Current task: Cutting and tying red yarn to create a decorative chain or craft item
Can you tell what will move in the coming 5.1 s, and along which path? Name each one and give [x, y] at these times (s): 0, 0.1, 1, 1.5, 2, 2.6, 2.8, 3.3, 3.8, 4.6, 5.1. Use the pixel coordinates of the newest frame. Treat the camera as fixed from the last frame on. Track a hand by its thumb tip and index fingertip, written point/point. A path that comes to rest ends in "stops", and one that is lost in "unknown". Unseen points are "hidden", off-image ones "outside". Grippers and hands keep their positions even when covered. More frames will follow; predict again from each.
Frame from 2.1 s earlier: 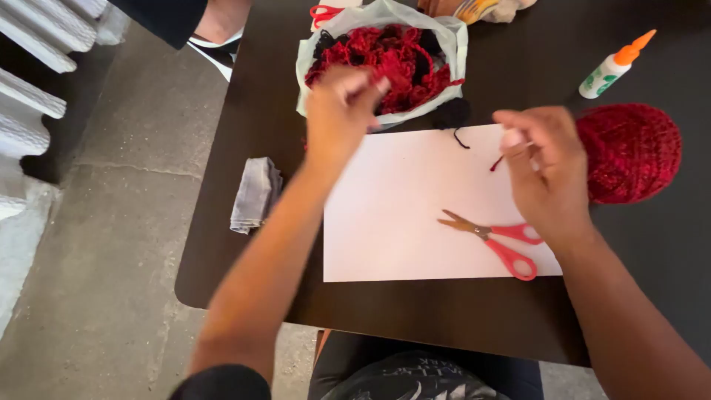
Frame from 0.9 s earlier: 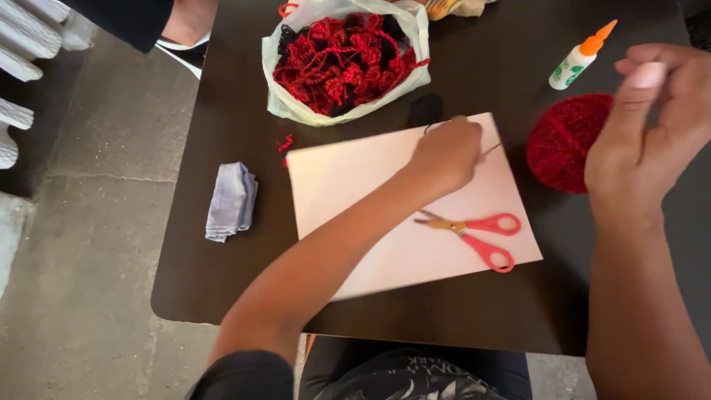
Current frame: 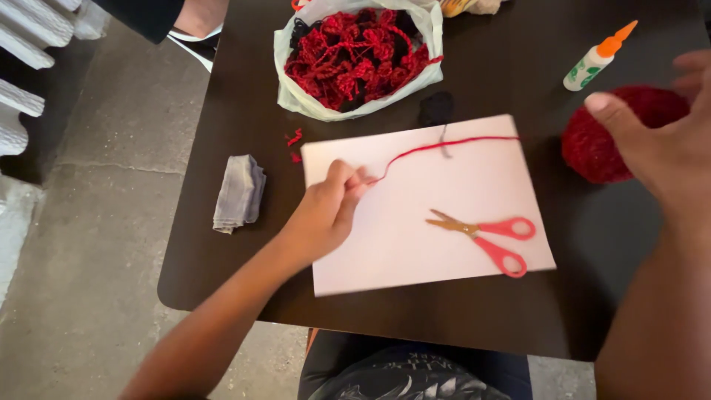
red yarn ball: [617, 133] [621, 131] [644, 129] [620, 146] stops
looped red yarn piece: [417, 149] [421, 148] [402, 191] [446, 154] [457, 171] [431, 173] [462, 178] [411, 123] [463, 190] [439, 172] [441, 169]
left hand: [359, 187]/[351, 192] [366, 175]/[356, 183] [352, 159]/[352, 161] [433, 159]/[427, 166] [450, 200]/[467, 189] [437, 166]/[443, 131] [453, 202]/[474, 176] [422, 150]/[428, 105] [448, 212]/[481, 175] [430, 194]/[464, 156] [437, 178]/[458, 170]
right hand: [601, 96]/[673, 69] [608, 114]/[665, 71] [639, 141]/[647, 70] [472, 159]/[473, 168] [483, 139]/[477, 140] [452, 187]/[447, 188] [474, 153]/[471, 149] [435, 203]/[429, 205] [462, 175]/[462, 168] [476, 169]/[460, 164] [462, 174]/[458, 172]

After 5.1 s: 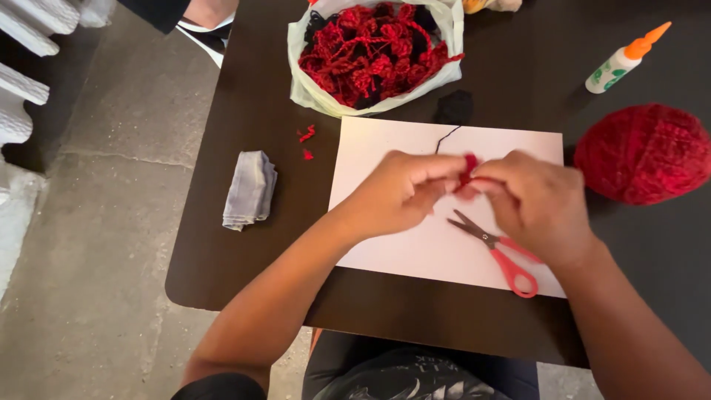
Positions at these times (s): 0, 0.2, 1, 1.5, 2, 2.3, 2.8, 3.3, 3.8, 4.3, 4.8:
pink-handled scissors: [495, 246] [495, 246] [495, 246] [495, 246] [495, 246] [495, 246] [495, 246] [495, 246] [495, 250] [515, 283] [464, 244]
looped red yarn piece: [467, 173] [466, 186] [434, 137] [433, 150] [421, 119] [470, 184] [457, 145] [435, 153] [411, 154] [426, 167] [445, 194]
left hand: [454, 180]/[477, 172] [457, 188]/[483, 179] [425, 136]/[449, 110] [430, 151]/[457, 131] [419, 124]/[434, 91] [455, 182]/[483, 182] [450, 162]/[473, 139] [431, 140]/[429, 168] [410, 132]/[411, 161] [427, 147]/[433, 178] [442, 182]/[439, 208]
right hand: [479, 177]/[475, 174] [501, 156]/[485, 149] [452, 199]/[462, 177] [464, 176]/[489, 111] [442, 209]/[439, 203] [503, 152]/[498, 154] [456, 206]/[461, 218] [539, 158]/[539, 159] [518, 285]/[538, 262] [503, 318]/[490, 309] [485, 284]/[441, 295]

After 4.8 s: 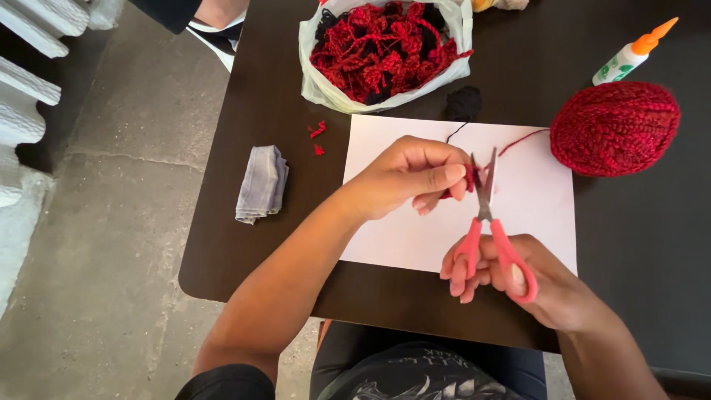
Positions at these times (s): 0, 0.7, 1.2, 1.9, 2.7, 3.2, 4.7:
pink-handled scissors: [487, 224] [560, 230] [583, 238] stops
looped red yarn piece: [463, 181] [433, 135] [414, 139] [442, 152] [474, 185] [466, 169] [472, 151]
left hand: [460, 170]/[457, 196] [423, 128]/[437, 160] [401, 131]/[416, 164] [450, 127]/[464, 140] [481, 159]/[492, 181] [470, 144]/[486, 154] [462, 132]/[476, 142]
right hand: [505, 267]/[457, 283] [586, 258]/[599, 253] [500, 181]/[508, 139] [545, 125]/[530, 139] [485, 176]/[476, 142] [477, 163]/[485, 127] [505, 136]/[502, 149]

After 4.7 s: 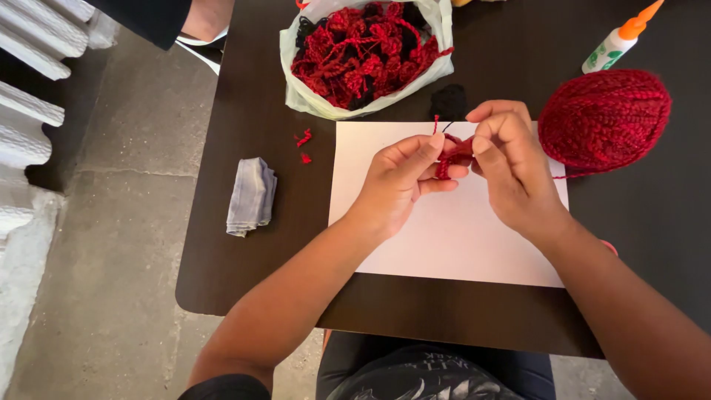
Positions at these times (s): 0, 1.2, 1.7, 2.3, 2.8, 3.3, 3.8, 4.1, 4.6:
pink-handled scissors: [608, 248] [608, 248] [563, 237] [521, 258] [527, 233] [526, 244] [520, 244] stops
looped red yarn piece: [452, 154] [434, 150] [429, 153] [430, 176] [426, 165] [429, 152] [437, 152] [441, 157] [443, 150]
left hand: [440, 136]/[456, 144] [441, 156]/[440, 152] [437, 161]/[437, 158] [435, 184]/[435, 179] [432, 175]/[433, 172] [437, 159]/[441, 152] [442, 161]/[449, 150] [444, 158]/[452, 154] [451, 162]/[451, 154]
right hand: [484, 138]/[482, 150] [501, 137]/[495, 150] [594, 268]/[605, 263] [553, 295]/[529, 325] [539, 270]/[560, 273] [550, 248]/[562, 245] [467, 169]/[467, 161] [477, 175]/[469, 185] [473, 161]/[470, 164]

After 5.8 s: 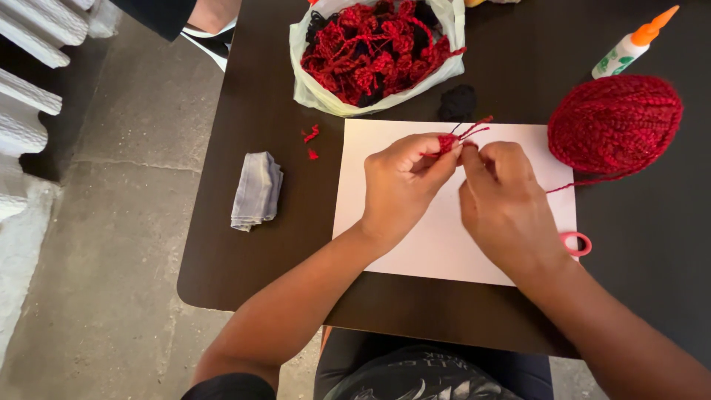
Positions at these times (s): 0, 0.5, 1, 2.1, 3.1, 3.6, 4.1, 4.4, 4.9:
looped red yarn piece: [449, 144] [454, 148] [455, 154] [448, 158] [471, 186] [470, 197] [462, 183] [468, 189] [470, 179]
left hand: [455, 144]/[451, 152] [468, 149]/[458, 162] [463, 167]/[461, 169] [451, 159]/[455, 162] [449, 163]/[483, 183] [439, 144]/[488, 178] [466, 176]/[477, 180] [471, 182]/[475, 188] [452, 185]/[439, 160]
right hand: [476, 164]/[469, 145] [486, 143]/[475, 151] [480, 154]/[474, 164] [496, 156]/[521, 180] [491, 155]/[489, 158] [472, 168]/[469, 168] [474, 184]/[469, 152] [472, 191]/[471, 164] [490, 171]/[476, 166]

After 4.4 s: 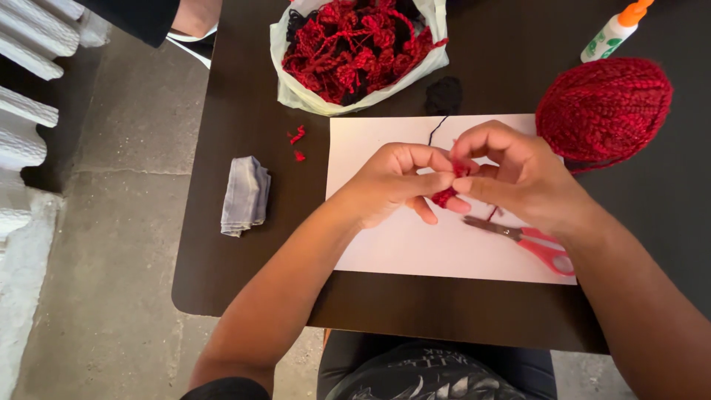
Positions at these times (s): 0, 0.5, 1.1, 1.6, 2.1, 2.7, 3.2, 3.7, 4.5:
looped red yarn piece: [452, 184] [454, 175] [467, 187] [463, 149] [465, 163] [474, 169] [455, 136] [465, 138] [446, 136]
left hand: [454, 178]/[459, 184] [435, 181]/[421, 157] [444, 200]/[467, 122] [455, 175]/[452, 150] [452, 175]/[450, 163] [454, 179]/[455, 168] [440, 153]/[433, 155] [446, 152]/[444, 142] [441, 144]/[441, 125]
right hand: [457, 187]/[455, 159] [473, 166]/[461, 160] [476, 210]/[458, 197] [465, 171]/[464, 148] [456, 184]/[460, 142] [467, 182]/[467, 158] [466, 153]/[461, 155] [460, 156]/[463, 164] [462, 148]/[456, 163]

